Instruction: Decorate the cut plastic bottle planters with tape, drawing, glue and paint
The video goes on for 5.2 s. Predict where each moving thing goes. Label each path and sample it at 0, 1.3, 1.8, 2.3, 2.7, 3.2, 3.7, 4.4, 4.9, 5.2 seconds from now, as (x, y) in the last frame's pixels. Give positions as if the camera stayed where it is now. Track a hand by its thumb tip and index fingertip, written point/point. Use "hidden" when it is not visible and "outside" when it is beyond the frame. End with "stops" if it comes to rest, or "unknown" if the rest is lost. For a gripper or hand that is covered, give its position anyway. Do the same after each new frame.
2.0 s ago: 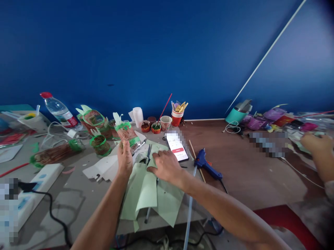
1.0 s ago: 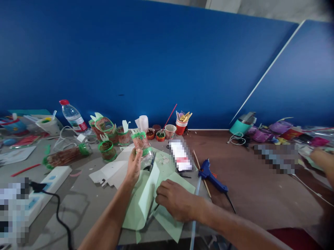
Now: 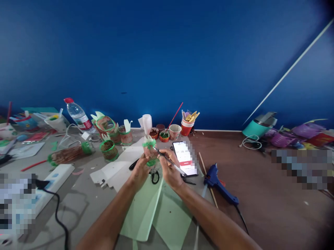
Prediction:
black and white pen: (170, 161) (165, 169) (167, 172) (166, 169) (167, 170) (167, 169) (168, 171) (167, 169) (170, 166) (170, 166)
left hand: (150, 157)/(154, 150) (156, 161)/(156, 154) stops
right hand: (162, 156)/(159, 153) (157, 162)/(153, 160) (158, 162)/(154, 161) (158, 163)/(154, 161) (159, 162)/(154, 160) (158, 162)/(154, 160) (159, 162)/(154, 160) (159, 162)/(155, 160) (160, 161)/(158, 157) (160, 160)/(158, 157)

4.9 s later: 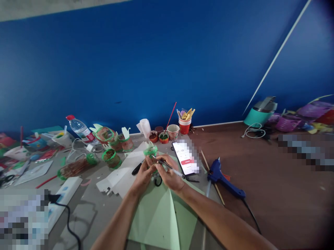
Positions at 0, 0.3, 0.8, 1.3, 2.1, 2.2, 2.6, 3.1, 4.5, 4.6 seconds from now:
black and white pen: (169, 167) (169, 167) (169, 163) (169, 164) (170, 164) (170, 163) (169, 163) (171, 162) (173, 159) (173, 159)
right hand: (158, 163)/(156, 159) (159, 162)/(156, 159) (160, 161)/(157, 159) (160, 160)/(156, 159) (160, 160)/(156, 159) (160, 160)/(156, 159) (159, 160)/(156, 159) (161, 159)/(158, 158) stops

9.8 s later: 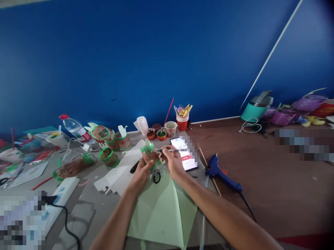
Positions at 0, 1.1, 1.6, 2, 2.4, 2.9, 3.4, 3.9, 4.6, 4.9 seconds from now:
black and white pen: (171, 150) (161, 172) (162, 173) (162, 172) (158, 180) (159, 180) (170, 162) (171, 160) stops
right hand: (163, 149)/(163, 150) (150, 171)/(149, 175) (149, 171)/(149, 174) (149, 171)/(148, 175) (147, 177)/(147, 182) (147, 177)/(146, 181) (160, 158)/(154, 154) (162, 155)/(158, 153) stops

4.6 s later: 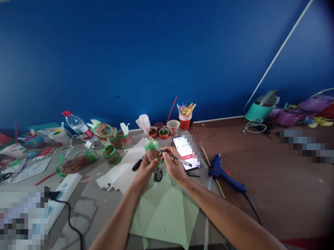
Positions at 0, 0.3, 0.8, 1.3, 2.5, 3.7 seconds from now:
black and white pen: (174, 157) (175, 157) (175, 156) (175, 156) (173, 163) (163, 172)
left hand: (158, 157)/(158, 152) (157, 158)/(158, 152) (158, 158)/(158, 152) (157, 158)/(158, 152) (148, 155)/(152, 148) (147, 155)/(147, 147)
right hand: (164, 152)/(162, 151) (164, 152)/(162, 152) (164, 152)/(162, 152) (164, 152)/(162, 152) (165, 152)/(162, 146) (159, 162)/(155, 153)

